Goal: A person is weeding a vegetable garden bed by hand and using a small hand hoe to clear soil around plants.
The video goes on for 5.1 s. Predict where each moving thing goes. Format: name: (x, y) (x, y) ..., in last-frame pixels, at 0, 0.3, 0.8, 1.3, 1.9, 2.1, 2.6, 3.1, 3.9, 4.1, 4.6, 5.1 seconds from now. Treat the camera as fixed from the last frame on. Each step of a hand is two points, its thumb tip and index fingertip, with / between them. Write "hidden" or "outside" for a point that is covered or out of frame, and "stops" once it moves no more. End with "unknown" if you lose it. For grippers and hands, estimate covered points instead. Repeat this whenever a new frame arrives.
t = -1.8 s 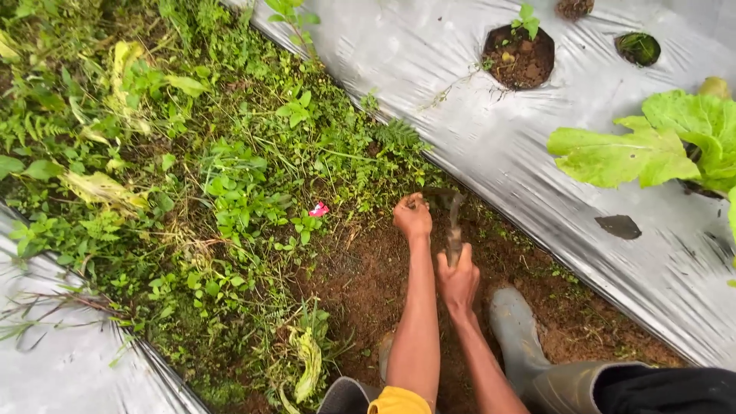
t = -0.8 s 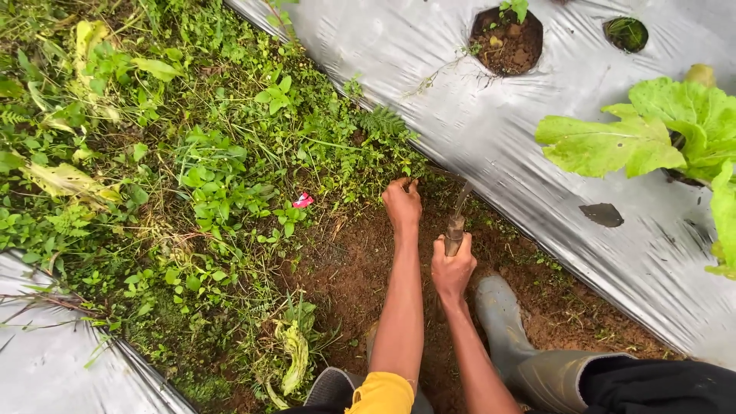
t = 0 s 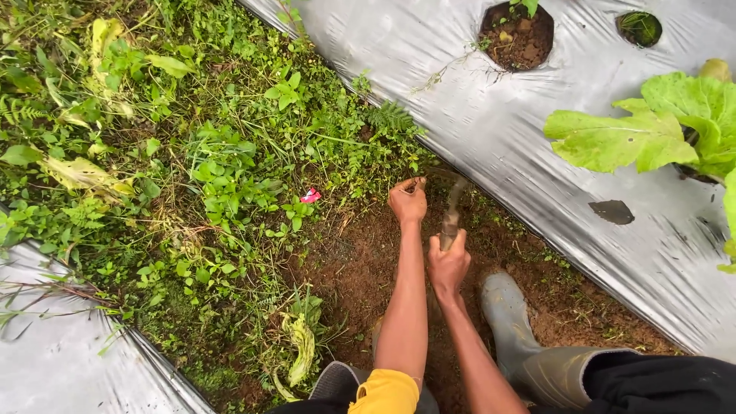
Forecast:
small hand hoe with wooden handle: (451, 219) (455, 219) (459, 218) (481, 222) (481, 221) (483, 223) (487, 226) (482, 227) (480, 227) (482, 229) (485, 226) (493, 226)
left hand: (418, 182)/(419, 183) (417, 186)/(418, 184) (407, 177)/(413, 176) (435, 166)/(432, 159) (437, 171)/(438, 166) (422, 181)/(423, 176) (443, 172)/(442, 174) (427, 178)/(428, 179) (431, 188)/(433, 188) (449, 184)/(444, 191) (428, 190)/(428, 187) (458, 189)/(455, 186)
right hand: (441, 240)/(445, 238) (442, 240)/(446, 237) (443, 237)/(446, 241) (458, 232)/(459, 235) (459, 232)/(460, 235) (460, 233)/(460, 237) (467, 237)/(467, 239) (460, 238)/(459, 240) (457, 238)/(458, 243) (461, 239)/(462, 243) (459, 236)/(460, 238) (467, 236)/(466, 238)

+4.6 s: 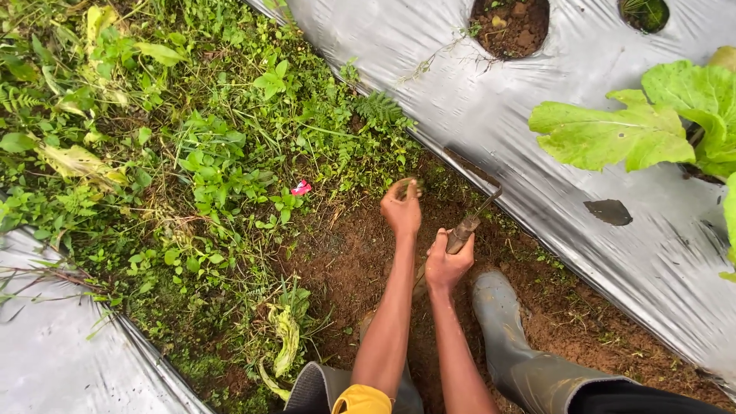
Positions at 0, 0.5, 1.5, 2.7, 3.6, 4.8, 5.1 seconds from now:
small hand hoe with wooden handle: (470, 223) (479, 223) (476, 212) (435, 197) (433, 197) (430, 218) (432, 215)
left hand: (416, 184)/(415, 180) (445, 183)/(442, 180) (412, 158)/(405, 163) (412, 165)/(407, 160) (405, 177)/(403, 173) (405, 186)/(402, 181) (394, 187)/(390, 182)
right hand: (443, 232)/(443, 235) (451, 232)/(450, 235) (450, 222)/(451, 225) (423, 214)/(427, 217) (419, 217)/(423, 221) (420, 236)/(424, 238) (419, 235)/(423, 236)

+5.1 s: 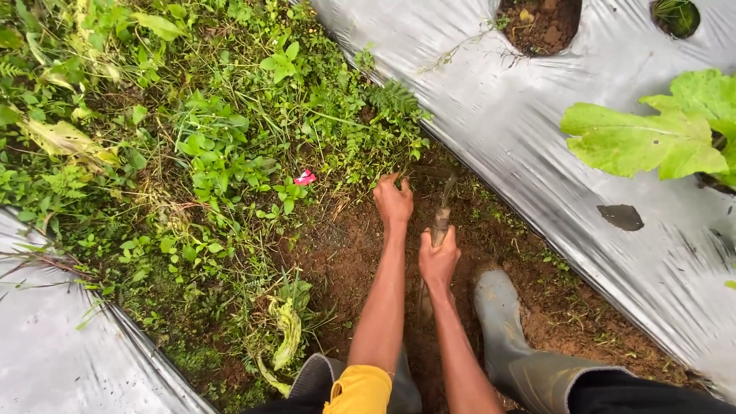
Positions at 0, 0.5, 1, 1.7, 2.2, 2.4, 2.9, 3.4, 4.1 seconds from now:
small hand hoe with wooden handle: (443, 215) (432, 208) (434, 206) stops
right hand: (428, 234)/(433, 235) (418, 224)/(422, 226) (425, 223)/(433, 220) (425, 229)/(431, 224) (419, 229)/(425, 223) (424, 227)/(429, 224) (428, 228)/(433, 220) (418, 230)/(431, 218) (423, 224)/(432, 217)

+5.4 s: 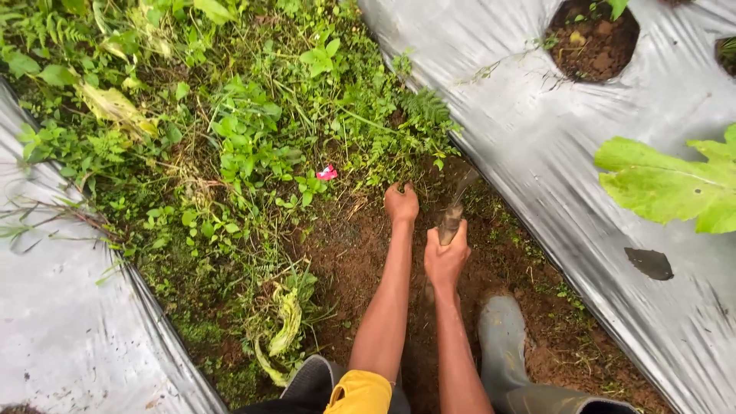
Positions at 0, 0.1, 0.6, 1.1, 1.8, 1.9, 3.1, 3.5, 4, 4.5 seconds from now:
small hand hoe with wooden handle: (454, 213) (440, 210) (453, 211) (449, 224) (455, 235) (447, 236) (460, 237) (451, 235) (459, 239) (446, 236)
right hand: (438, 231)/(443, 226) (428, 235)/(433, 228) (435, 234)/(441, 230) (429, 243)/(434, 241) (432, 254)/(443, 253) (430, 256)/(438, 254) (436, 252)/(441, 248) (432, 257)/(436, 254) (439, 258)/(442, 258) (427, 258)/(432, 258)

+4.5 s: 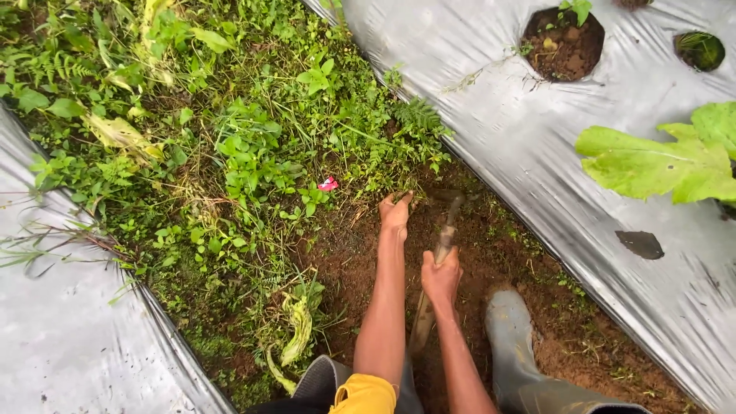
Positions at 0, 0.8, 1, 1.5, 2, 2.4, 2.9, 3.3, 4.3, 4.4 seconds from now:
small hand hoe with wooden handle: (447, 233) (457, 210) (446, 219) (455, 231) (454, 237) (448, 247) (470, 241) (459, 241) (465, 240) (467, 234)
left hand: (413, 194)/(393, 197) (404, 206)/(389, 198) (405, 203)/(389, 202) (405, 197)/(392, 199) (398, 205)/(381, 200) (394, 210)/(385, 200) (439, 214)/(428, 195) (369, 207)/(361, 195) (441, 203)/(430, 189) (440, 203)/(432, 195)
right hand: (430, 256)/(435, 257) (437, 230)/(441, 227) (432, 242)/(436, 240) (426, 243)/(430, 242) (423, 244)/(429, 245) (415, 250)/(421, 252) (443, 256)/(444, 256) (430, 252)/(436, 252) (445, 254)/(445, 256) (446, 253)/(448, 255)

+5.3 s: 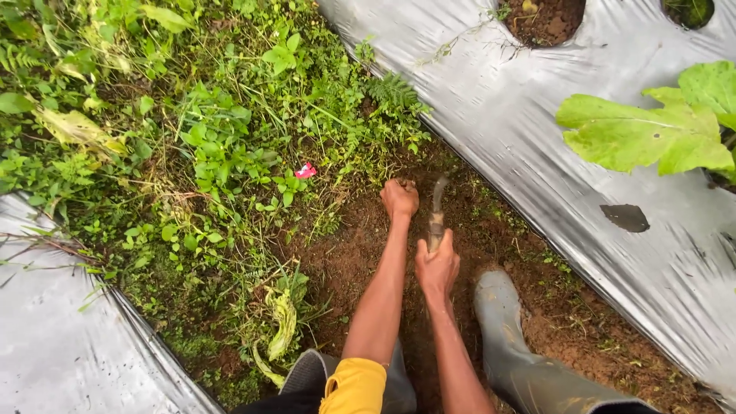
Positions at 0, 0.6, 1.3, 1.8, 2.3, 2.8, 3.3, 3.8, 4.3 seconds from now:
small hand hoe with wooden handle: (437, 220) (443, 222) (422, 204) (425, 197) (412, 198) (424, 188) (408, 193) (417, 201) (426, 196)
left hand: (409, 188)/(415, 194) (406, 189)/(410, 195) (389, 177)/(389, 169) (374, 157)/(354, 132) (366, 180)/(366, 178) (376, 174)/(371, 168) (375, 180)/(375, 177) (370, 182)/(370, 180) (360, 186)/(359, 184)
right hand: (424, 245)/(433, 237) (424, 244)/(431, 239) (407, 226)/(406, 226) (407, 215)/(409, 219) (394, 214)/(394, 214) (404, 205)/(406, 207) (397, 212)/(399, 209) (402, 220)/(402, 218) (403, 211)/(405, 211)

